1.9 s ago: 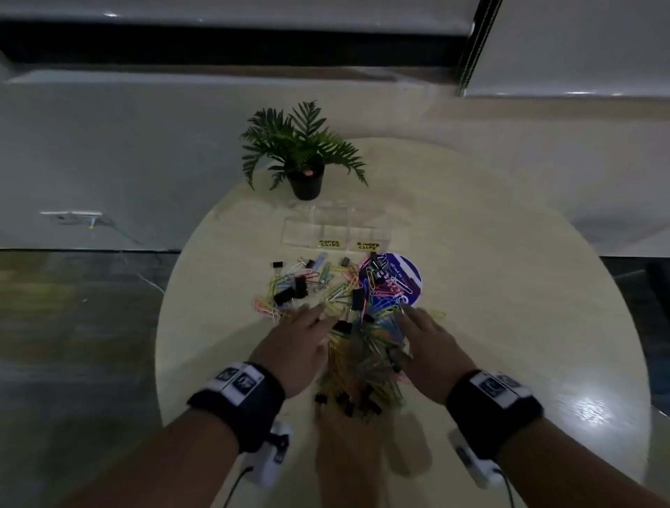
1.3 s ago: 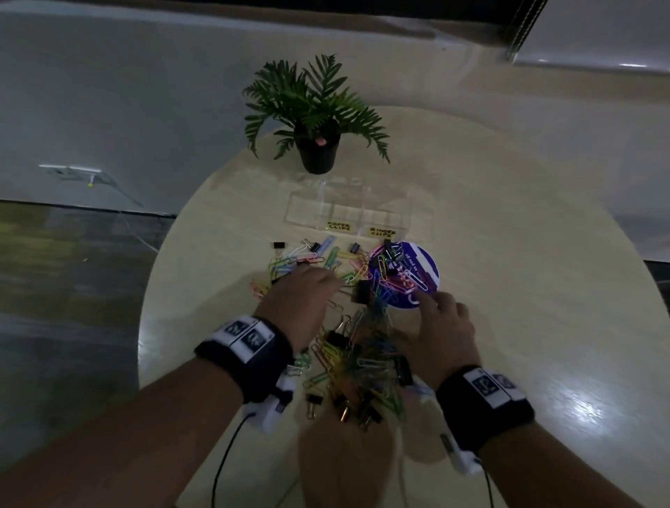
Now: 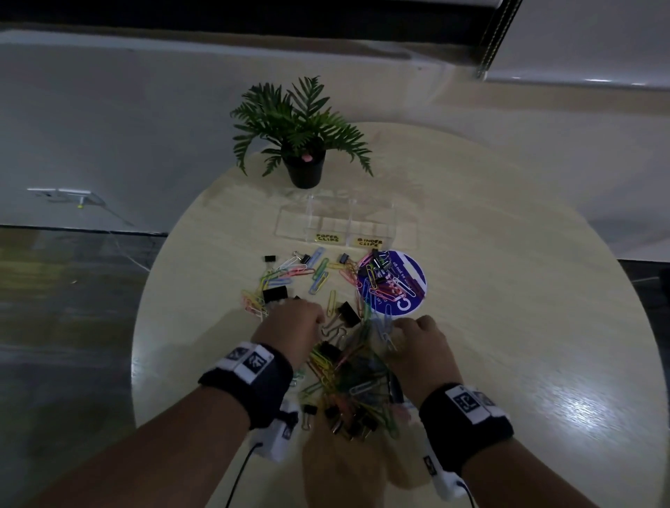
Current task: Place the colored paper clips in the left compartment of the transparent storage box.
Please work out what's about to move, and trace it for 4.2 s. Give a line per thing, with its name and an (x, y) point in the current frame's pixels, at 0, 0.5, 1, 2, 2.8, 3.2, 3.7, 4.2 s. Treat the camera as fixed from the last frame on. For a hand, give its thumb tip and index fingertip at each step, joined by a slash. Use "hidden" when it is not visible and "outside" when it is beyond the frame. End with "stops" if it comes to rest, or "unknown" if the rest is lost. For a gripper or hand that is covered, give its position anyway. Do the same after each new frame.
transparent storage box: (337, 222) (337, 222) (337, 222) (317, 236) (329, 241) stops
small bunch of colored paper clips: hidden hidden (323, 212) hidden (322, 242) (322, 242) (322, 242) hidden
small bunch of pink paper clips: hidden hidden hidden hidden hidden (379, 311) (374, 314) (358, 244)
left hand: (318, 327)/(324, 318) (312, 320)/(320, 318) (325, 204)/(320, 204) (306, 262)/(314, 255) (317, 301)/(323, 288) (314, 299)/(311, 299) (313, 293)/(313, 293) (310, 225)/(307, 225)
right hand: (389, 350)/(394, 330) (391, 346)/(386, 344) (389, 308)/(382, 294) (324, 231)/(326, 218) (381, 315)/(381, 300) (381, 324)/(378, 310) (381, 312)/(374, 314) (363, 249)/(361, 253)

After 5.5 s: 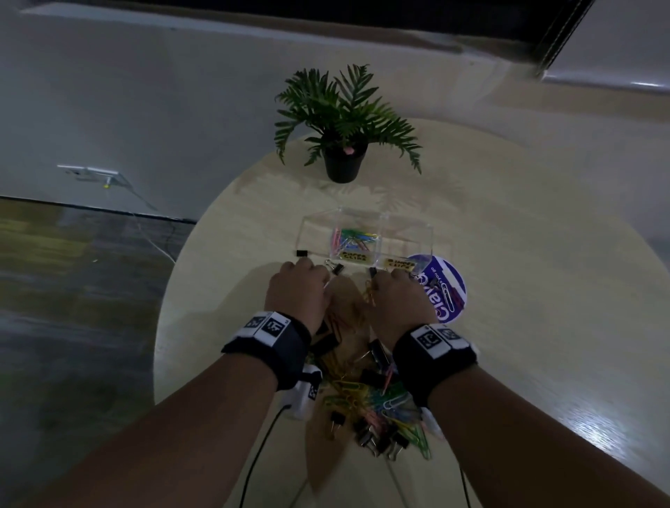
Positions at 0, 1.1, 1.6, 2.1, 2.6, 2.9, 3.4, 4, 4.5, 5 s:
small bunch of yellow paper clips: hidden hidden hidden hidden (302, 298) (305, 291) (312, 294) (325, 270) (359, 188) hidden
few pink and yellow paper clips: hidden hidden hidden hidden hidden hidden hidden (377, 283) (383, 225) hidden
left hand: (331, 287)/(327, 278) (335, 255)/(334, 262) (324, 215)/(333, 226) (292, 312)/(300, 291) (296, 302)/(299, 296) (301, 292)/(301, 292) (314, 302)/(316, 287) (321, 279)/(323, 273) (359, 193)/(353, 186) (303, 269)/(304, 268)
right hand: (361, 304)/(374, 281) (395, 268)/(390, 265) (398, 228)/(393, 234) (392, 354)/(386, 348) (385, 330)/(382, 321) (388, 327)/(384, 324) (377, 293)/(370, 287) (383, 290)/(379, 289) (388, 239)/(390, 234) (408, 229)/(403, 222)

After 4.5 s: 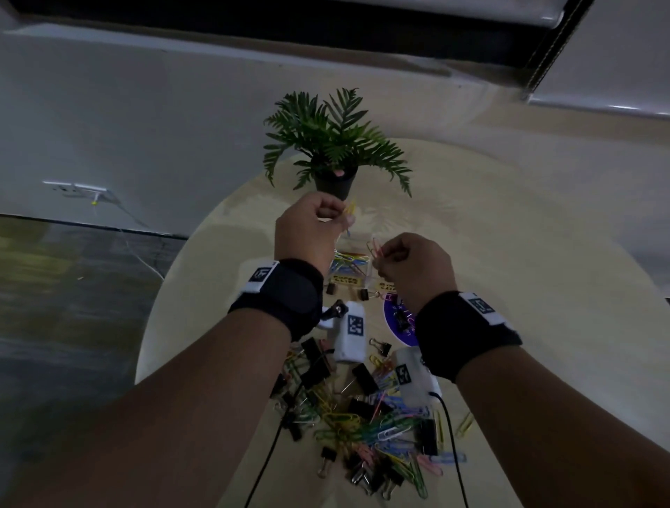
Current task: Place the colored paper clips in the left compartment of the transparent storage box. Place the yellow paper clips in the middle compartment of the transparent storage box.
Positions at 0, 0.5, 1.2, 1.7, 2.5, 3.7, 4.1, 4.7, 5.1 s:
transparent storage box: (356, 262) (356, 262) (356, 262) (356, 262) (356, 262) (357, 262) (348, 282) stops
pile of colored paper clips and binder clips: (366, 419) (366, 419) (366, 419) (366, 419) (366, 419) (366, 419) (366, 419) (340, 412) (333, 398)
left hand: (349, 218)/(343, 211) (292, 295)/(294, 295) (283, 345)/(284, 338) (310, 315)/(313, 309) (332, 318)/(325, 314) (306, 299)/(327, 267) (289, 319)/(299, 284) (298, 394)/(310, 365) (308, 438)/(305, 375)
right hand: (379, 264)/(381, 259) (400, 254)/(394, 247) (398, 322)/(402, 315) (405, 331)/(402, 331) (399, 378)/(389, 373) (385, 299)/(377, 281) (396, 353)/(382, 321) (387, 422)/(386, 378) (334, 471)/(366, 393)

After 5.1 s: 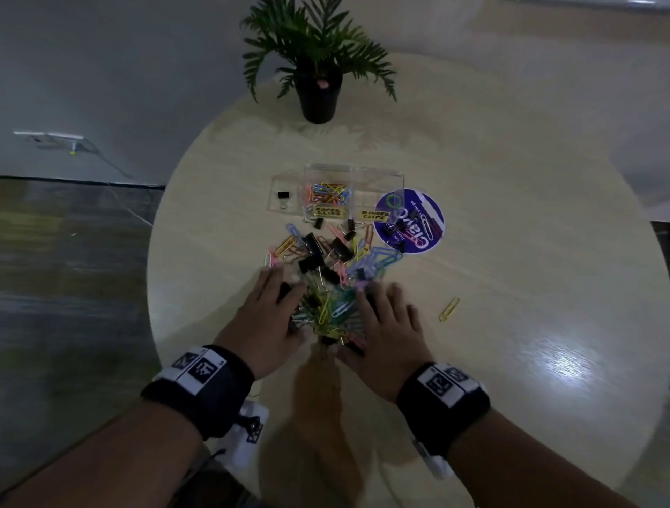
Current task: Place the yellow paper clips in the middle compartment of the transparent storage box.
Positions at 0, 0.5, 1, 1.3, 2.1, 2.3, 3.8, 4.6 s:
yellow paper clip: (449, 309) (436, 299) hidden hidden hidden hidden hidden hidden
small bunch of mixed paper clips: hidden hidden (280, 238) (261, 247) (263, 242) (295, 187) hidden hidden
left hand: (309, 327)/(303, 278) (280, 242)/(277, 238) (282, 246)/(279, 246) (258, 260)/(261, 255) (261, 245)/(261, 243) (292, 188)/(295, 189) (270, 253)/(273, 256) (288, 272)/(290, 274)
right hand: (334, 346)/(359, 288) (436, 313)/(436, 301) (386, 264)/(383, 268) (388, 270)/(385, 261) (401, 257)/(394, 251) (384, 210)/(383, 204) (401, 263)/(394, 261) (389, 284)/(386, 278)

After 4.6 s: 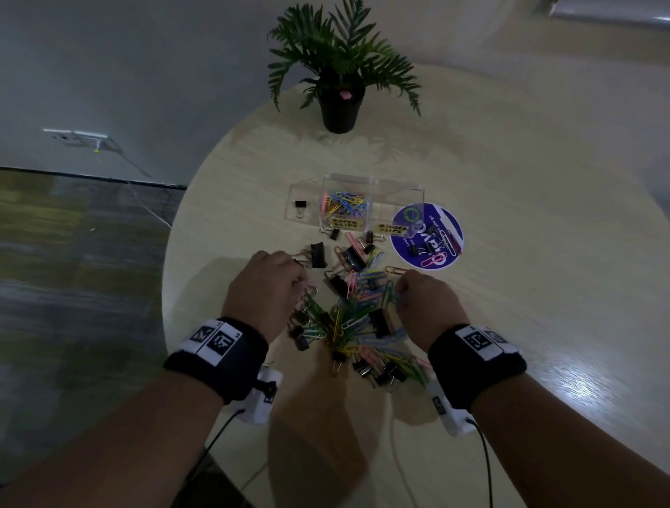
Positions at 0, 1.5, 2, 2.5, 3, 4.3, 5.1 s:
black binder clip: hidden hidden hidden (300, 256) (287, 265) (259, 293) (259, 293)
left hand: (302, 283)/(305, 285) (316, 253)/(323, 249) (332, 173)/(336, 180) (312, 278)/(295, 278) (293, 273)/(298, 259) (325, 319)/(323, 311) (323, 247)/(323, 242)
right hand: (404, 300)/(401, 293) (406, 269)/(399, 259) (372, 184)/(367, 190) (422, 286)/(428, 285) (405, 313)/(406, 302) (389, 307)/(381, 302) (396, 266)/(389, 262)

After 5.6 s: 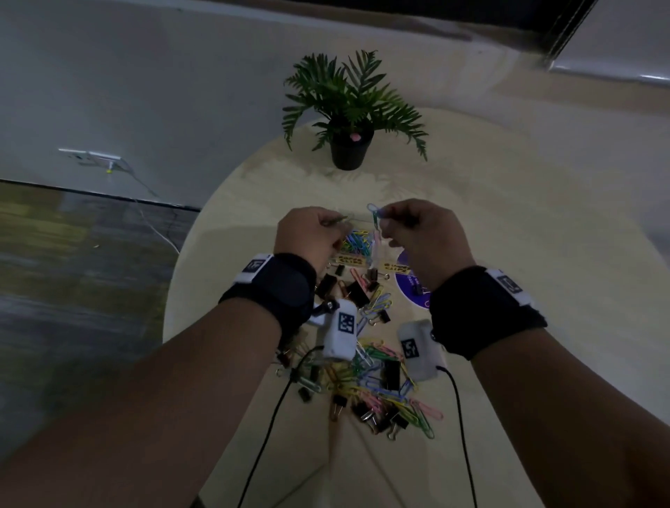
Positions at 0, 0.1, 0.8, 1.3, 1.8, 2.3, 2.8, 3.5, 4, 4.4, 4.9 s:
left hand: (346, 221)/(344, 220) (340, 219)/(344, 227) (341, 336)/(352, 305) (343, 297)/(371, 280) (347, 306)/(356, 304) (315, 290)/(320, 279) (313, 295)/(314, 281) (315, 299)/(305, 303) (315, 313)/(313, 307) (313, 308)/(319, 306) (327, 230)/(327, 225)
right hand: (384, 222)/(380, 218) (371, 219)/(365, 215) (389, 355)/(375, 317) (393, 346)/(378, 334) (402, 339)/(396, 335) (435, 320)/(430, 313) (425, 323)/(430, 319) (452, 287)/(454, 280) (459, 292)/(456, 289) (444, 293)/(442, 296) (422, 302)/(423, 302)

